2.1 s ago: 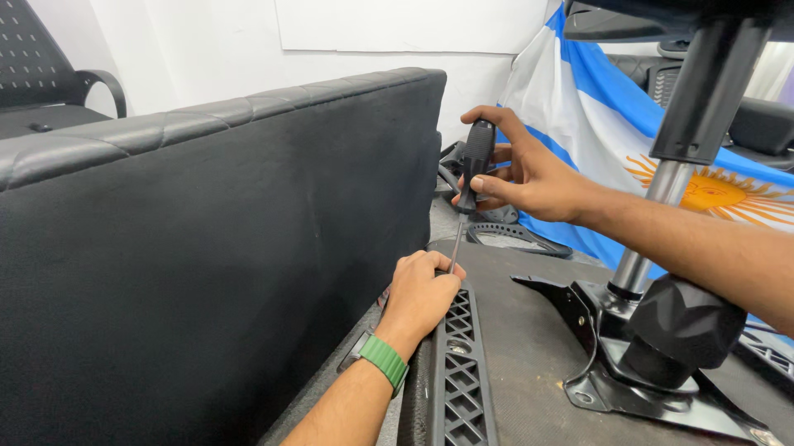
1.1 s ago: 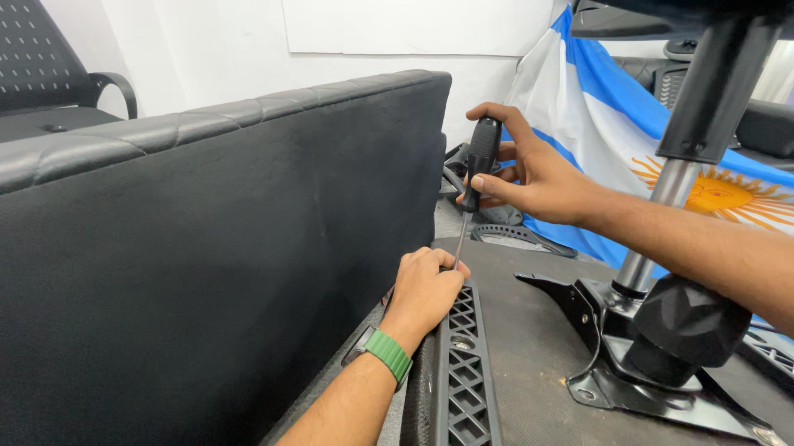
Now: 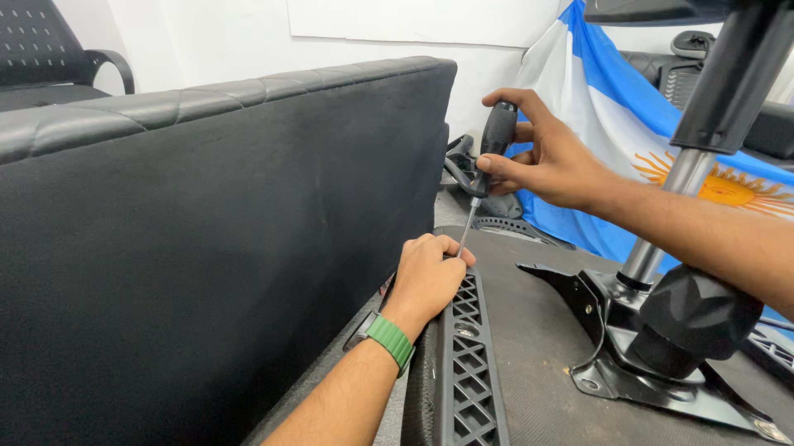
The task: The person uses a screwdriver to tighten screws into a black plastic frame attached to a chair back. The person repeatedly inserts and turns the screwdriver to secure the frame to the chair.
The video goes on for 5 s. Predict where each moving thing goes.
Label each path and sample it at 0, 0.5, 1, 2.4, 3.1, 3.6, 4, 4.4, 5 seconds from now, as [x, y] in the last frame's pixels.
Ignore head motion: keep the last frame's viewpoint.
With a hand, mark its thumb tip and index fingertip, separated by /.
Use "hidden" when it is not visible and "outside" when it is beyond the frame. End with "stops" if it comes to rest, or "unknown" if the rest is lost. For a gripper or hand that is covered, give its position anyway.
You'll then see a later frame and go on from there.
black-handled screwdriver: [486, 168] [489, 167] [492, 165] outside outside outside outside outside outside
upside-down black office chair: [623, 318] [623, 318] [623, 318] [623, 318] [611, 326] [606, 329] [608, 331] [649, 353] [649, 353]
left hand: [454, 262]/[467, 263] [440, 254]/[462, 252] [440, 256]/[463, 254] [513, 346]/[418, 262] [497, 343]/[399, 276] [488, 335]/[435, 304] [490, 336]/[430, 297] [493, 332]/[439, 250] [705, 437]/[691, 413]
right hand: [484, 165]/[488, 102] [493, 160]/[486, 95] [497, 161]/[491, 99] outside outside outside outside outside outside

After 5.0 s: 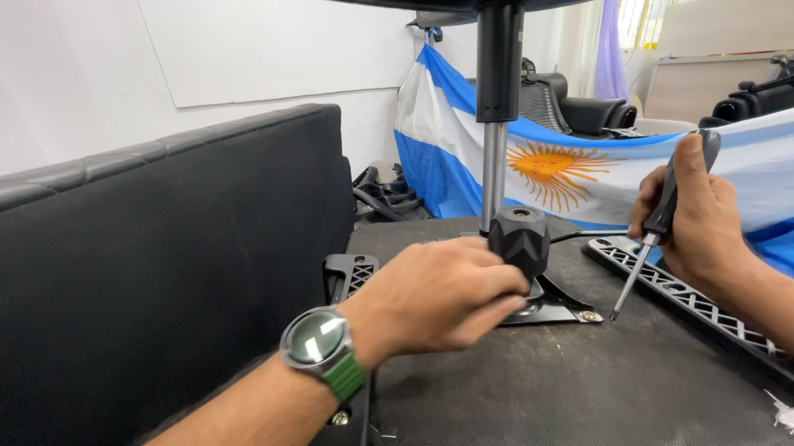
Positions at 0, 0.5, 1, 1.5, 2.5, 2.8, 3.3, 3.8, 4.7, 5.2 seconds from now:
black-handled screwdriver: [664, 211] [662, 209] [648, 209] [638, 203] [633, 204] [628, 200] [626, 204] [629, 202] [620, 206] [627, 210]
left hand: [513, 307]/[509, 297] [617, 318]/[596, 308] [594, 319]/[594, 289] [591, 327]/[586, 290] [607, 286]/[611, 290] [611, 289]/[609, 289] [615, 294]/[603, 292] [620, 297]/[605, 288] [608, 299]/[606, 292] [613, 300]/[601, 291]
right hand: [698, 146]/[650, 195] [685, 153]/[650, 196] [655, 153]/[620, 189] [615, 177]/[679, 139] [636, 177]/[653, 125] [625, 163]/[641, 124] [623, 172]/[639, 121] [660, 145]/[641, 102] [625, 191]/[629, 131] [624, 202]/[626, 152]

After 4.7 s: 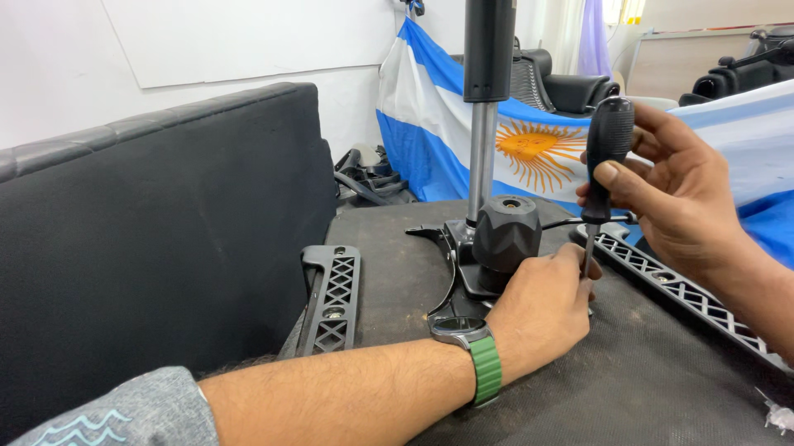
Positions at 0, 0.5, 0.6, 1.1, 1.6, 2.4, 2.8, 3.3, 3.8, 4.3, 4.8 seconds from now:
black-handled screwdriver: [600, 188] [607, 192] [608, 192] [604, 189] [609, 193] [613, 191] [630, 197] [626, 197] [619, 195] [611, 189] [590, 184]
left hand: [588, 284]/[586, 276] [593, 284]/[581, 276] [594, 280]/[588, 268] [596, 278]/[575, 263] [593, 268]/[579, 264] [580, 275]/[568, 267] [584, 282]/[567, 272] [574, 304]/[563, 268] [580, 295]/[568, 263] [564, 295]/[558, 266] [564, 292]/[558, 265]
right hand: [605, 172]/[610, 109] [605, 183]/[607, 132] [609, 180]/[596, 138] [602, 214]/[597, 173] [576, 238]/[571, 220] [596, 237]/[587, 199] [590, 240]/[581, 210] [599, 243]/[586, 194] [595, 241]/[589, 192] [599, 230]/[585, 182] [581, 226]/[581, 185]

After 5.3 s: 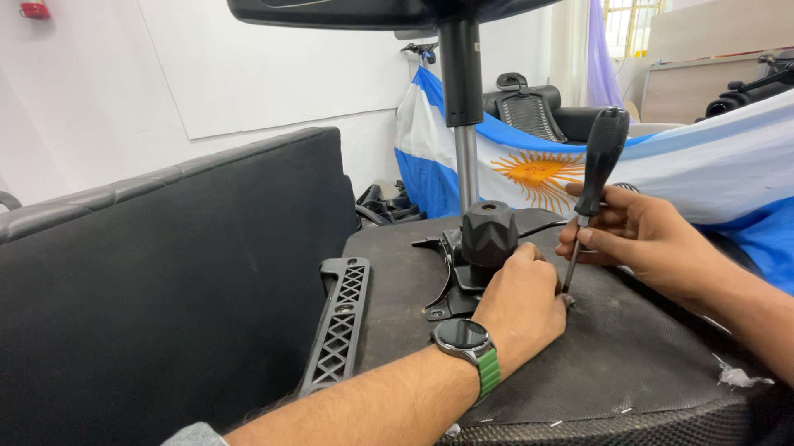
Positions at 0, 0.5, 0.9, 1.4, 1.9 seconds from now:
black-handled screwdriver: [591, 195] [616, 187] [614, 186] [612, 187] [586, 194]
right hand: [580, 230]/[569, 194] [601, 223]/[592, 190] [603, 222]/[592, 184] [599, 223]/[589, 185] [584, 230]/[575, 194]

